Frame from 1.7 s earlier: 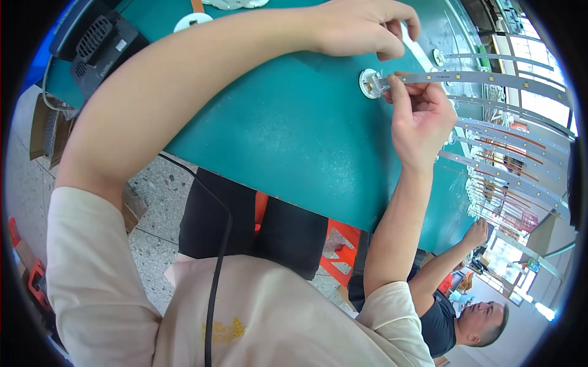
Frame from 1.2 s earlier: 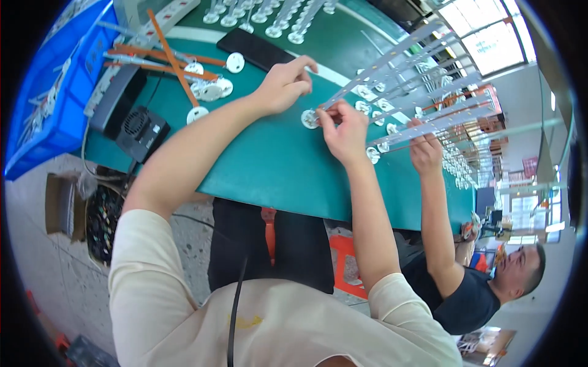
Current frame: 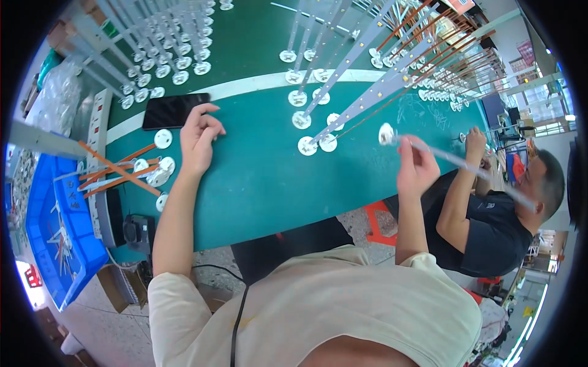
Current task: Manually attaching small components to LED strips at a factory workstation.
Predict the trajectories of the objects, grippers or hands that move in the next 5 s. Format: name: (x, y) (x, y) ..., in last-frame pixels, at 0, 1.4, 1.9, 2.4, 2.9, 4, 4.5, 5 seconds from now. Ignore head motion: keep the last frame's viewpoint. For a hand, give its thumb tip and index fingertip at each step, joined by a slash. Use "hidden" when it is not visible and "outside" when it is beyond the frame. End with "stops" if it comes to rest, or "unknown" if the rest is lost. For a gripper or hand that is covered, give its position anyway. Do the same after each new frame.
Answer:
LED strip with round white base: (459, 162) (405, 82) (396, 77) (396, 77) (396, 77) hidden hidden hidden
LED strip with round white base: (121, 172) (121, 172) (121, 172) (116, 170) (123, 126) (287, 76) (277, 80) (269, 76)
left hand: (215, 126)/(218, 108) (232, 137)/(235, 122) (250, 139)/(249, 134) (254, 143)/(249, 140) (253, 142)/(250, 134) (253, 134)/(248, 118) (252, 135)/(247, 110) (246, 140)/(253, 108)
right hand: (402, 141)/(402, 138) (370, 106)/(374, 100) (332, 200)/(357, 210) (159, 196)/(165, 183) (150, 148)/(150, 143) (257, 115)/(256, 108) (255, 118)/(256, 113) (253, 119)/(254, 113)

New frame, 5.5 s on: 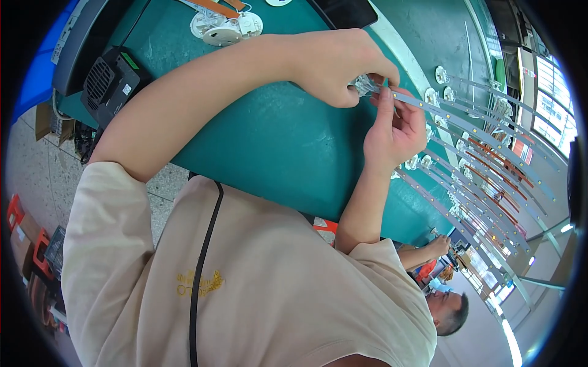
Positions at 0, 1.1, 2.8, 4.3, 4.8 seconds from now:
LED strip with round white base: (464, 127) (461, 125) (464, 121) (461, 136) (469, 113)
left hand: (351, 91)/(385, 86) (353, 87)/(378, 86) (349, 99)/(387, 86) (349, 103)/(371, 90) (351, 101)/(370, 87)
right hand: (385, 89)/(392, 85) (388, 96)/(393, 92) (382, 94)/(386, 90) (380, 96)/(383, 94) (377, 90)/(382, 97)

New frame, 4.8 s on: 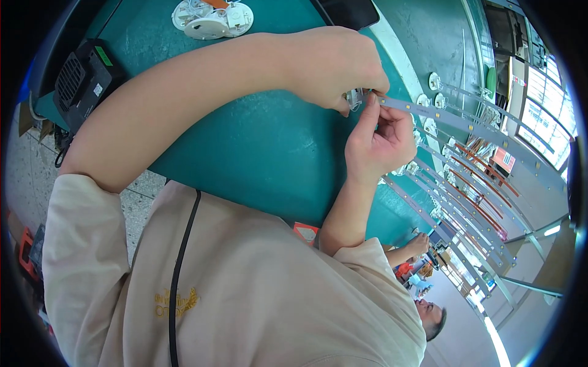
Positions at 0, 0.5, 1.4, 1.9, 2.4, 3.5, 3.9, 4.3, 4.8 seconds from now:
LED strip with round white base: (464, 126) (463, 147) (496, 197) hidden hidden (474, 232) (471, 199) (475, 195) (475, 195)
left hand: (341, 104)/(362, 91) (342, 103)/(365, 92) (384, 92)/(406, 78) (407, 86)/(396, 82) (382, 117)/(377, 95) (368, 108)/(361, 91) (374, 109)/(360, 94) (375, 99)/(373, 89) (375, 107)/(371, 96)
right hand: (369, 95)/(374, 103) (369, 98)/(372, 103) (373, 99)/(376, 101) (351, 136)/(350, 124) (355, 169)/(357, 164) (434, 179)/(435, 177) (425, 153)/(423, 158) (434, 177)/(436, 178) (361, 230)/(358, 240)

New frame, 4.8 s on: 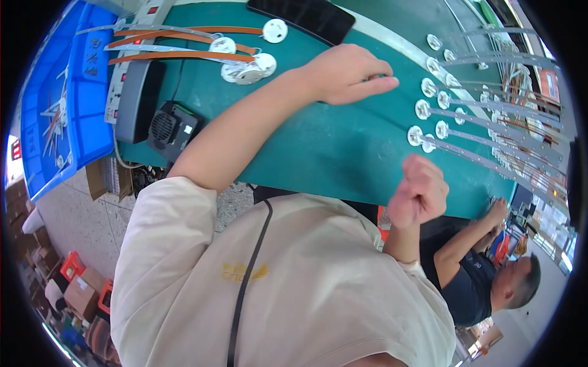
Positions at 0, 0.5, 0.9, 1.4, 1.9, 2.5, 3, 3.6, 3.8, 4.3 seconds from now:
LED strip with round white base: (182, 54) (182, 54) (161, 37) outside outside (495, 65) (462, 60) (443, 55) (439, 55) (435, 54)
LED strip with round white base: (175, 50) (175, 50) (175, 50) (216, 53) (219, 53) (220, 35) (220, 35) (220, 35) (220, 35) hidden
left hand: (386, 84)/(383, 78) (389, 91)/(376, 82) (395, 91)/(376, 83) (395, 92)/(380, 80) (392, 89)/(393, 79) (383, 69)/(385, 42) (374, 76)/(382, 59) (365, 82)/(395, 66) stops
right hand: (408, 177)/(414, 193) (231, 75)/(249, 64) (251, 60)/(259, 52) (298, 31)/(307, 29) (321, 9)/(330, 10) (418, 50)/(416, 46) (394, 68)/(397, 61) (390, 70)/(395, 62) (386, 69)/(390, 60) (389, 67)/(389, 62)

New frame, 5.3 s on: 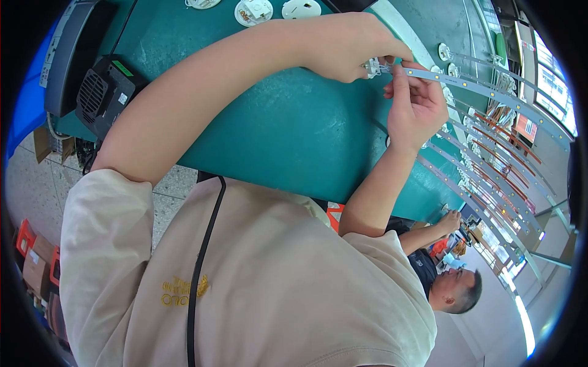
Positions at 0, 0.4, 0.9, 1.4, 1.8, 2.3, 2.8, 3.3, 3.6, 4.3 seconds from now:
LED strip with round white base: (473, 87) (476, 83) (477, 92) (475, 92) (474, 88) (477, 83) (477, 93) (475, 108) (474, 109) (475, 126)
left hand: (373, 70)/(399, 65) (372, 68)/(400, 65) (373, 66)/(403, 59) (378, 69)/(396, 60) (376, 84)/(389, 68) (379, 71)/(406, 65) (364, 70)/(387, 60) (361, 81)/(389, 68) stops
right hand: (396, 66)/(403, 59) (391, 65)/(397, 60) (398, 66)/(406, 61) (400, 68)/(407, 62) (398, 68)/(404, 62) (393, 72)/(401, 67) (388, 75)/(396, 70) (392, 78)/(404, 72) (390, 77)/(399, 75) (387, 79)/(397, 77)

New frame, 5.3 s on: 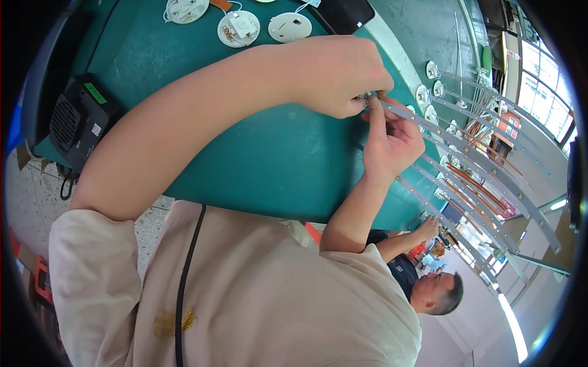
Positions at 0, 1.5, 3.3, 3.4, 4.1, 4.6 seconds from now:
LED strip with round white base: (464, 149) (502, 209) hidden hidden hidden hidden
LED strip with round white base: hidden outside outside outside outside (498, 91)
left hand: (350, 97)/(365, 92) (391, 73)/(406, 42) (384, 99)/(391, 82) (387, 105)/(395, 88) (369, 110)/(381, 92) (375, 97)/(371, 86)
right hand: (368, 101)/(380, 95) (439, 193)/(451, 181) (418, 305)/(426, 282) (403, 322)/(415, 291) (303, 5)/outside (406, 68)/(414, 77)

